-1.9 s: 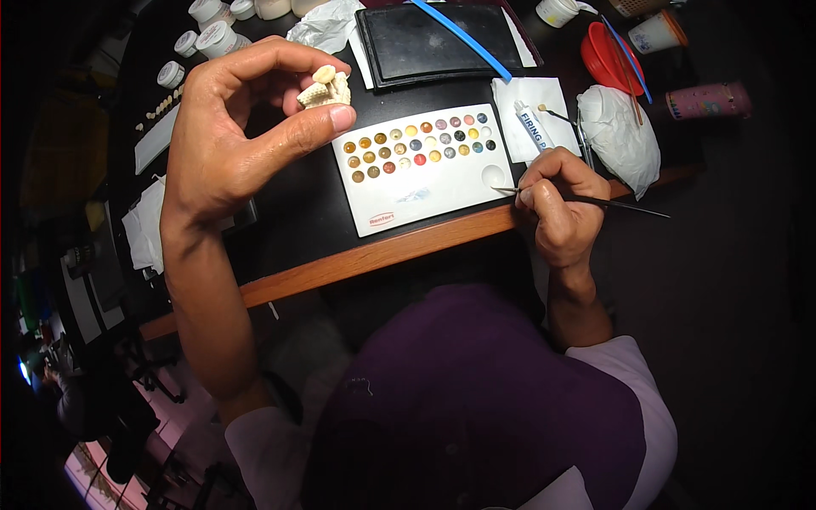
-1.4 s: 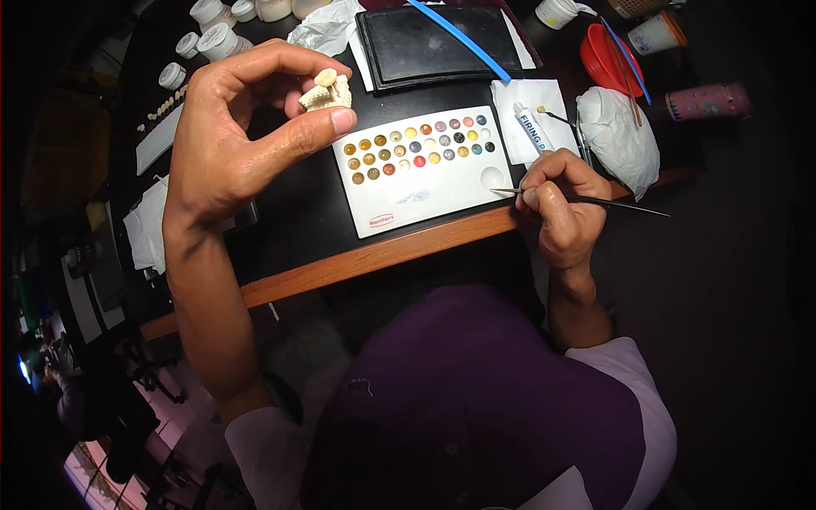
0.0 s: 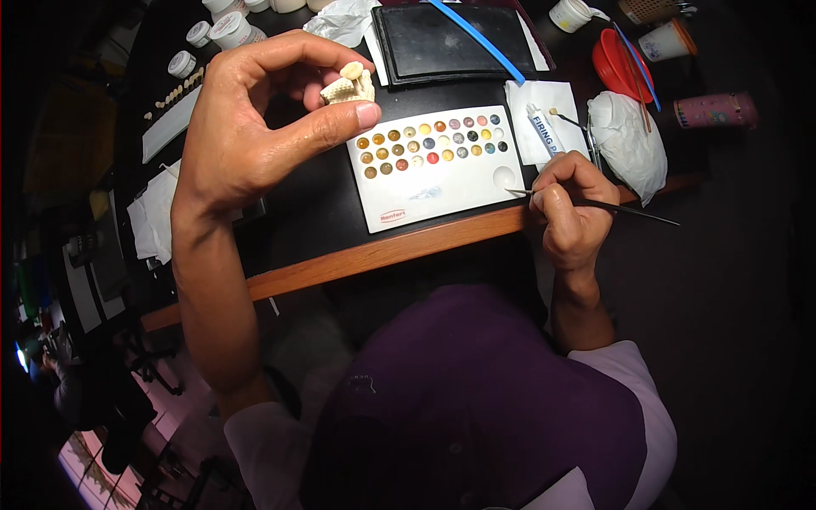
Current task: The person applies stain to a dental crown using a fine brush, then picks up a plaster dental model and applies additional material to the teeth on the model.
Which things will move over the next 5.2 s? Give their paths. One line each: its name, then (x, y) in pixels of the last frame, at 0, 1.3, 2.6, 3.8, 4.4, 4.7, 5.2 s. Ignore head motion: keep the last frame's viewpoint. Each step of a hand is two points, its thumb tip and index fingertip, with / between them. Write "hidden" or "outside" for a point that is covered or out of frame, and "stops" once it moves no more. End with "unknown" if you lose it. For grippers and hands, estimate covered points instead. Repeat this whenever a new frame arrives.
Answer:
small plaster dental model with crown: (349, 87) (358, 107) stops
fine black-handled brush: (592, 203) (485, 187) (472, 192) (471, 191) (482, 198) (477, 188) (474, 193)
left hand: (370, 118)/(365, 77) (378, 145)/(373, 97) (374, 144)/(372, 98) (374, 144)/(370, 104) (371, 152)/(370, 100) (371, 149)/(373, 102) (370, 143)/(371, 103)
right hand: (547, 182)/(544, 192) (422, 147)/(459, 136) (424, 153)/(446, 141) (421, 156)/(443, 146) (438, 161)/(453, 151) (432, 149)/(453, 146) (428, 158)/(445, 152)

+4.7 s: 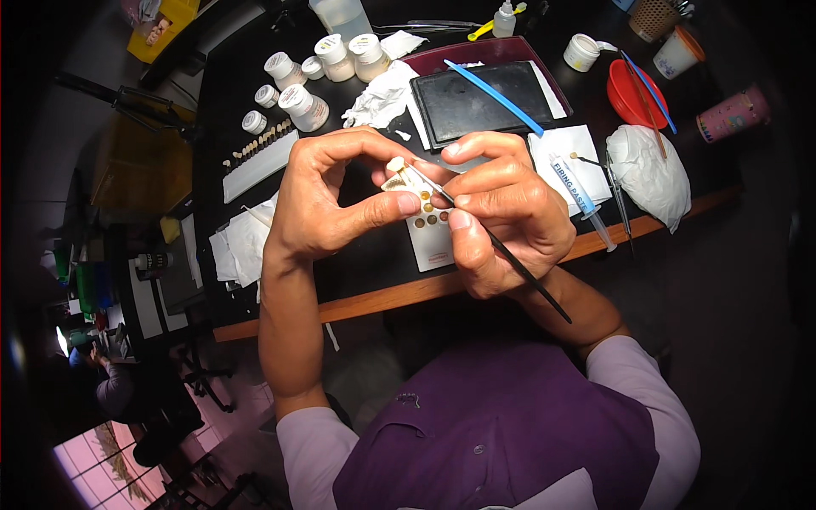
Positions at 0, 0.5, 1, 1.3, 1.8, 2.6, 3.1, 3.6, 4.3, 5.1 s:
small plaster dental model with crown: (402, 180) (401, 179) (404, 180) (411, 188) (413, 190) (403, 190) (404, 188) (406, 189) (418, 198) (408, 185)
fine black-handled brush: (488, 235) (488, 238) (489, 244) (523, 240) (524, 253) (496, 252) (490, 253) (499, 258) (545, 227) (565, 219)
left hand: (414, 207)/(413, 170) (412, 203)/(412, 171) (411, 209)/(413, 172) (422, 217)/(418, 173) (424, 220)/(425, 173) (410, 226)/(419, 168) (409, 221)/(416, 167) (413, 226)/(420, 169) (421, 247)/(429, 175) (397, 219)/(408, 167)
right hand: (456, 207)/(466, 205) (454, 213)/(462, 209) (464, 217)/(470, 215) (478, 222)/(493, 217) (473, 227)/(497, 228) (450, 228)/(472, 226) (438, 224)/(455, 224) (454, 229)/(474, 232) (500, 207)/(510, 195) (546, 196)/(552, 190)

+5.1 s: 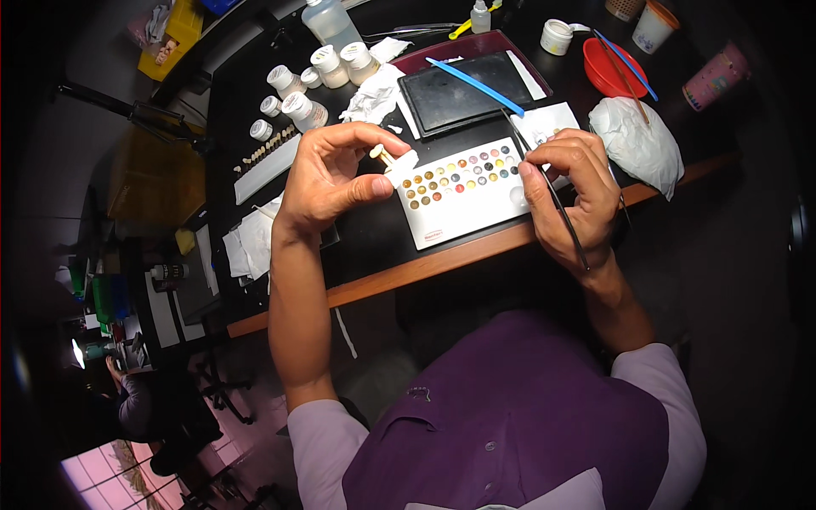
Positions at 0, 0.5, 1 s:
small plaster dental model with crown: (398, 166) (388, 158) (385, 151)
left hand: (389, 194)/(398, 151) (365, 174)/(395, 146) (361, 159)/(390, 142)

